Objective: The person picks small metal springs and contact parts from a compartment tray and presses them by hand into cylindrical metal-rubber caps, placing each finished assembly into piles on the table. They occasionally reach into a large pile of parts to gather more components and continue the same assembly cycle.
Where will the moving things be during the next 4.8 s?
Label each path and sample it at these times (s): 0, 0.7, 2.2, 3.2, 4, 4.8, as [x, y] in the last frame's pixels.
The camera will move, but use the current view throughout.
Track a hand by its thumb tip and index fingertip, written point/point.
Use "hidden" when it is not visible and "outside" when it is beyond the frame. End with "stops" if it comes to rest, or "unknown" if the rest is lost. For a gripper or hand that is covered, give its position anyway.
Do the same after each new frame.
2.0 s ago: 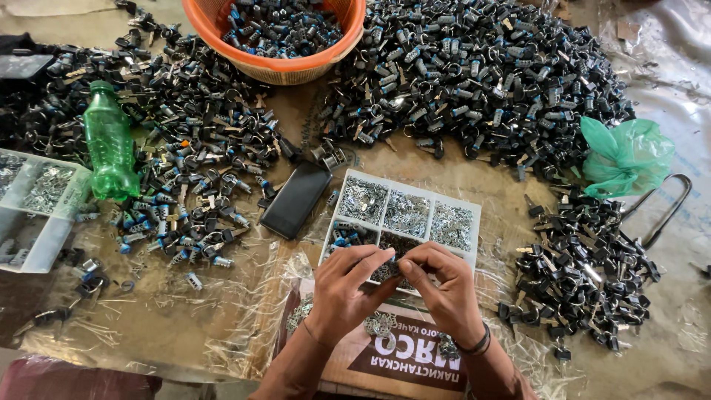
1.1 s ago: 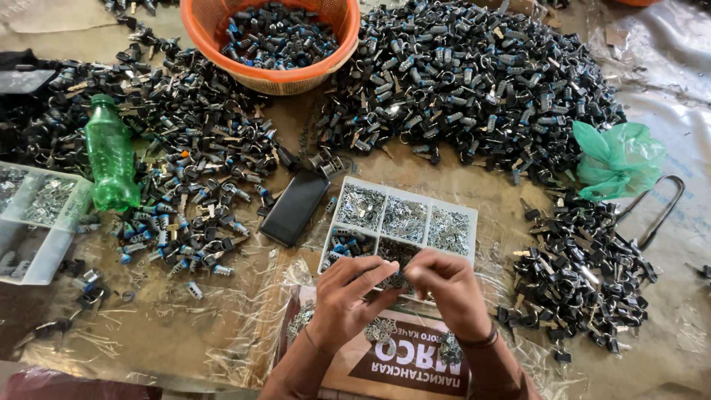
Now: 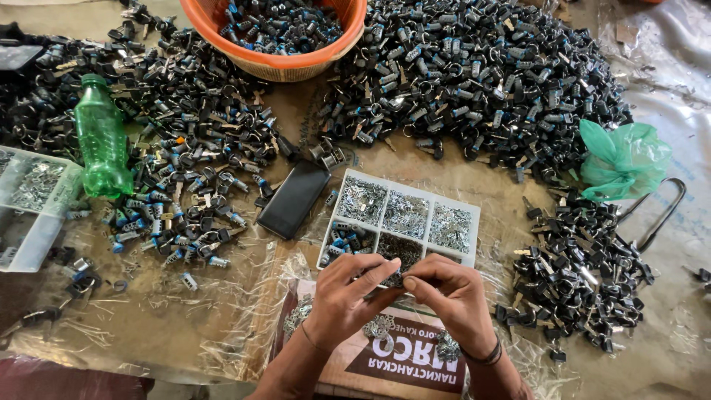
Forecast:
right hand: [411, 286]/[407, 283] [408, 253]/[411, 246] [400, 254]/[404, 248] [403, 264]/[397, 268] [404, 270]/[399, 276] [402, 274]/[399, 277]

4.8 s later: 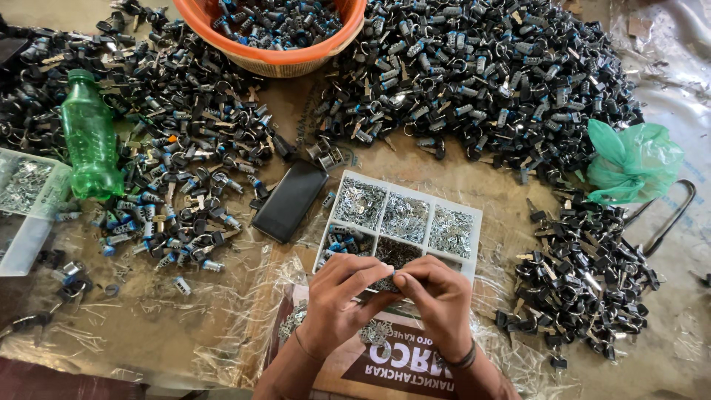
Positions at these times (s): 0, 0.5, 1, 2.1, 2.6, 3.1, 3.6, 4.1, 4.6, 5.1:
slotted metal lock cylinder with blue cap: [394, 280] [396, 282] [395, 279] [394, 273] [395, 274] [394, 273] [394, 273] [396, 276] [382, 325] [307, 349]
left hand: [398, 293]/[389, 268] [401, 297]/[388, 268] [398, 296]/[388, 269] [395, 288]/[389, 259] [395, 290]/[391, 259] [396, 289]/[390, 259] [395, 288]/[392, 259] [398, 291]/[389, 265] [390, 334]/[388, 307] [316, 358]/[298, 331]
right hand: [401, 275]/[398, 278] [405, 273]/[400, 275] [409, 272]/[412, 264] [402, 270]/[407, 273] [401, 274]/[404, 270] [408, 271]/[408, 273] [401, 278]/[404, 276] [419, 270]/[418, 256] [392, 331]/[394, 318] outside/[387, 389]

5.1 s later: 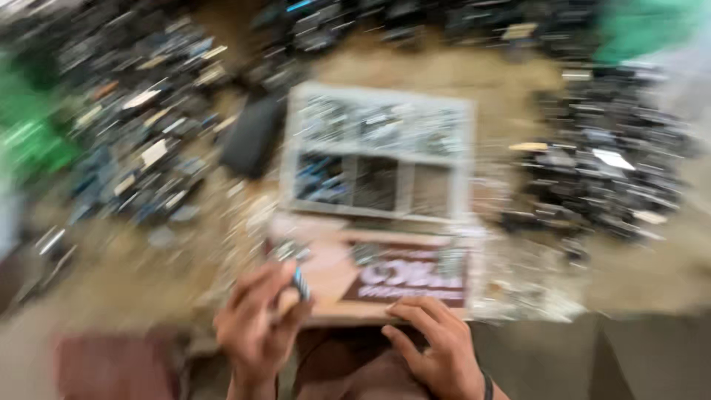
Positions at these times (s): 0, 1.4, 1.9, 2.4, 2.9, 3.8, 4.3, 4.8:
slotted metal lock cylinder with blue cap: [300, 284] [391, 348] [405, 353] [389, 334] [391, 334] [415, 347] [418, 344] [368, 320]
left hand: [312, 291]/[287, 268] [396, 360]/[385, 330] [411, 372]/[405, 337] [396, 354]/[386, 318] [397, 352]/[387, 317] [416, 363]/[412, 328] [420, 361]/[417, 327] [377, 338]/[364, 305]
right hand: [389, 329]/[395, 310] [399, 338]/[405, 329] [411, 334]/[412, 320] [411, 323]/[454, 279] [425, 329]/[444, 300] [430, 350]/[438, 347] [427, 345]/[428, 337] [427, 320]/[432, 311]

